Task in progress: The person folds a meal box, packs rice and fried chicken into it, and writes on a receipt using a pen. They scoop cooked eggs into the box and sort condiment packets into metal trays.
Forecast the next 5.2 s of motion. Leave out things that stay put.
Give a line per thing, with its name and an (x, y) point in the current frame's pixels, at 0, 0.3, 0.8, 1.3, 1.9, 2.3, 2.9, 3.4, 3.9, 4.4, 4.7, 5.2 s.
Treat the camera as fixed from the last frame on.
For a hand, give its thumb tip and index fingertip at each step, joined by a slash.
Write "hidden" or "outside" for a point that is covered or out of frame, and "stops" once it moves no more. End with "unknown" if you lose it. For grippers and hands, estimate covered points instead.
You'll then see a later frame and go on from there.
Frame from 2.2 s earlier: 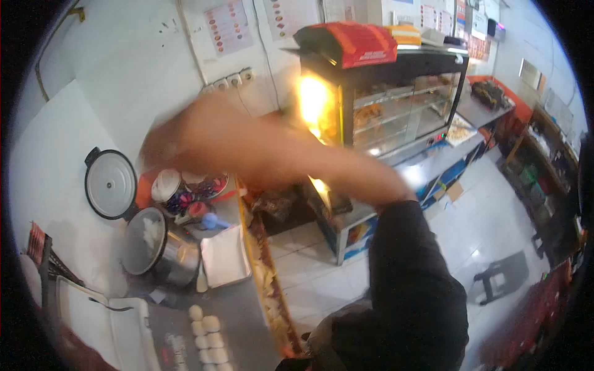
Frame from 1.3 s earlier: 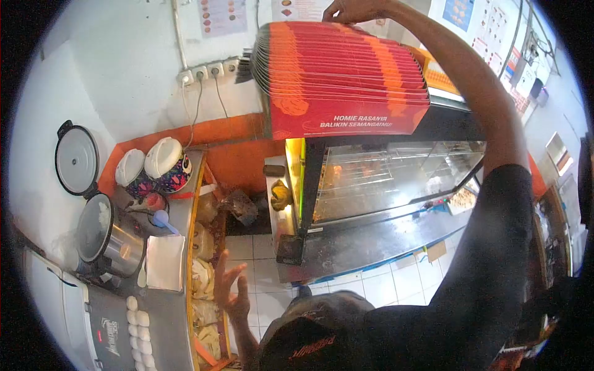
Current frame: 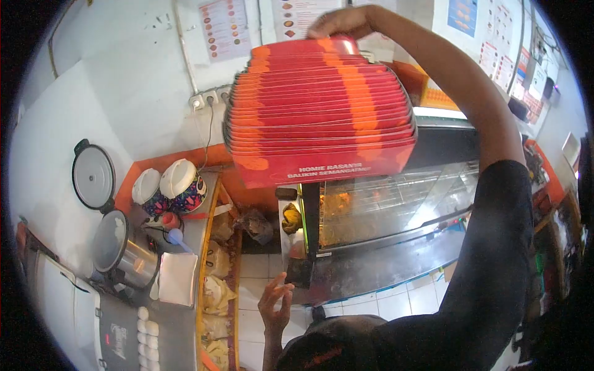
red and green cardboard meal box: hidden hidden hidden (528, 291) outside outside hidden hidden hidden hidden hidden hidden
left hand: (288, 291)/(290, 286) (280, 285)/(281, 281) (246, 264)/(245, 258) (478, 339)/(485, 297) outside outside unknown
right hand: (306, 40)/(304, 53) (308, 65)/(302, 67) outside unknown

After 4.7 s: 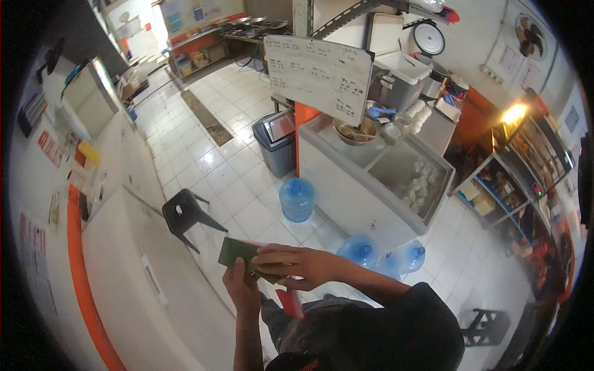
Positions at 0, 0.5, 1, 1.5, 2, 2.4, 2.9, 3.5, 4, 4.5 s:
red and green cardboard meal box: (260, 267) (174, 209) (172, 223) (325, 286) (471, 338) (507, 294) (529, 249) (531, 190) (533, 185) (533, 185)
left hand: (235, 263)/(244, 253) (182, 225)/(191, 227) (171, 214)/(184, 216) (301, 274)/(317, 274) (456, 323)/(461, 307) (503, 285)/(500, 278) (524, 244)/(520, 243) (526, 188)/(524, 187) (528, 182)/(524, 179) (517, 192)/(515, 191)
right hand: (281, 282)/(260, 267) (196, 235)/(185, 219) (174, 244)/(176, 223) (347, 315)/(358, 305) (490, 331)/(490, 328) (519, 326)/(520, 325) (561, 254)/(561, 252) (578, 187)/(577, 186) (546, 194)/(546, 193) (525, 177)/(524, 176)

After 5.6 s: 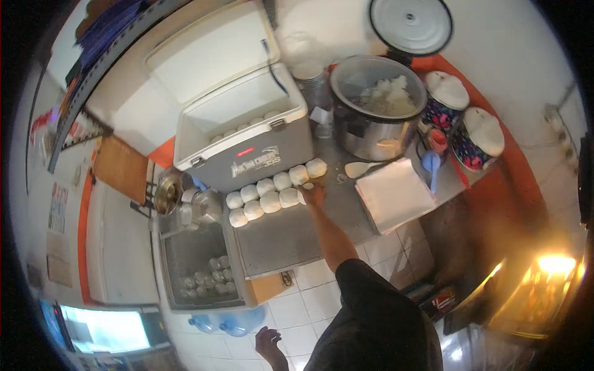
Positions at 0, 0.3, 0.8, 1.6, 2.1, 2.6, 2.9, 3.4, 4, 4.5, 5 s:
paper-wrapped rice ball: (305, 194) (351, 264) outside outside stops
left hand: (267, 333)/(266, 329) (304, 340)/(305, 331) outside outside outside unknown
right hand: (298, 186)/(318, 183) (358, 263)/(354, 262) outside unknown

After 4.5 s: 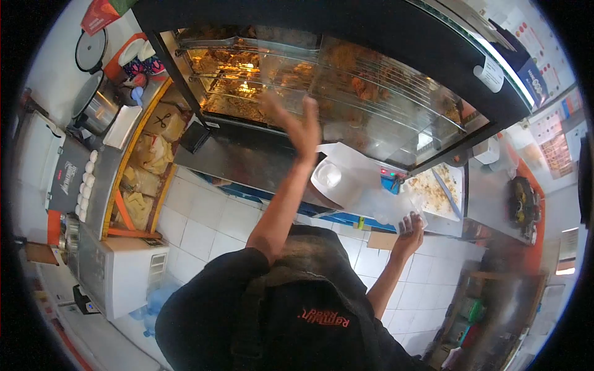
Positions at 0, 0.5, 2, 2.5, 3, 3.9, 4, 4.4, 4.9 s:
fried chicken piece: hidden hidden hidden (281, 87) (427, 197) (450, 148) stops
sliding glass door: (329, 93) (379, 109) stops
left hand: (319, 105)/(278, 98) (362, 168)/(334, 137) (226, 181)/(227, 174) (220, 177)/(219, 172) (305, 191)/(307, 189) (366, 232)/(367, 228) (361, 237)/(360, 232) (389, 225)/(388, 225) (384, 219)/(383, 218)
right hand: (421, 221)/(417, 214) (415, 223)/(414, 206) (237, 118)/(254, 97) (268, 76)/(273, 75) (430, 190)/(426, 184) (462, 137)/(467, 133) (465, 135)/(470, 132) (466, 140)/(467, 138) (460, 144)/(460, 141)

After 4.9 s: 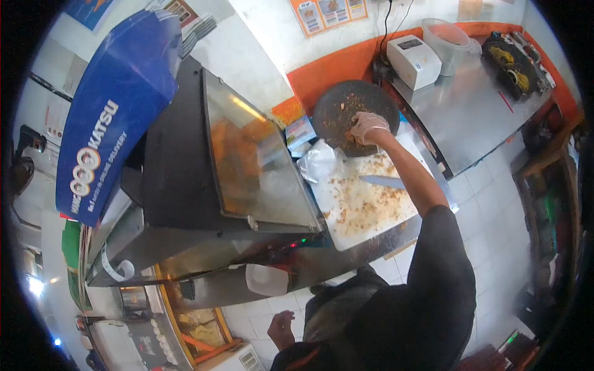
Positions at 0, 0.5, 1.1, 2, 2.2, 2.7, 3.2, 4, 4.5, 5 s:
red and green cardboard meal box: (267, 279) (267, 279) (267, 279) (267, 279) (267, 279) (267, 279) (267, 279) (268, 277) (248, 279) (257, 311)
paper-wrapped rice ball: (261, 273) (261, 273) (261, 273) (261, 273) (261, 273) (261, 273) (261, 273) (265, 275) (251, 283) (251, 308)
fried chicken piece: (357, 138) (357, 138) (357, 138) (352, 182) (285, 300) (259, 287) (259, 287) (273, 287) (256, 284) (266, 316)
white paper receipt: (119, 269) (119, 269) (119, 269) (119, 269) (119, 269) (119, 269) (119, 269) (119, 269) (119, 269) (172, 323)
stone pestle: (362, 131) (363, 120) (370, 107) hidden hidden hidden hidden hidden hidden hidden
left hand: (288, 313)/(289, 312) (293, 308)/(294, 306) (289, 313)/(290, 311) (258, 318)/(261, 314) (244, 312)/(247, 309) (242, 319)/(245, 313) (223, 332)/(233, 330) (255, 266)/(257, 262) (237, 278)/(242, 272) (237, 298)/(242, 291)
right hand: (356, 129)/(358, 121) (358, 122)/(360, 115) (366, 111)/(368, 102) (351, 174)/(340, 174) (277, 293)/(274, 293) (240, 307)/(240, 300) (326, 276)/(335, 265) (317, 283)/(322, 275) (270, 297)/(277, 290) (182, 327)/(195, 319)

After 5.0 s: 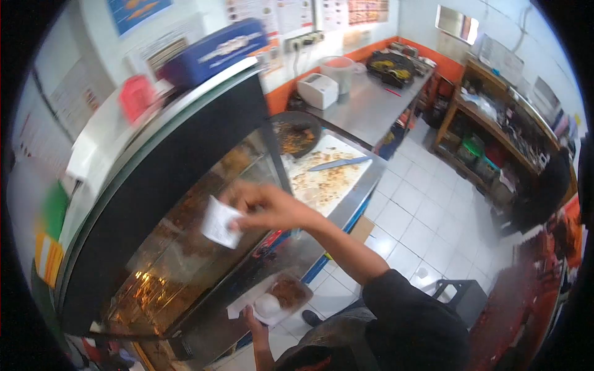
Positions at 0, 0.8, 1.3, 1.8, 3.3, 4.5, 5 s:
red and green cardboard meal box: (276, 299) (388, 130) (378, 99) (380, 90) stops
paper-wrapped rice ball: (267, 306) (381, 135) (374, 105) (379, 98) stops
fried chicken piece: (289, 293) (396, 131) (383, 102) (384, 92) (380, 96) stops
white paper receipt: (222, 223) (470, 115) (449, 68) (421, 73) (405, 83) stops
red pen: (393, 92) (393, 92) (393, 92) (393, 92) (393, 92) (419, 84) (415, 86)
left hand: (248, 304)/(249, 299) (373, 127)/(373, 129) (367, 99)/(363, 102) (378, 98)/(375, 101) (409, 90)/(406, 88) stops
right hand: (236, 218)/(246, 214) (473, 119)/(468, 122) (452, 70)/(448, 71) (422, 73)/(418, 74) (408, 87)/(406, 86) (416, 80)/(414, 84) (412, 82)/(408, 84)

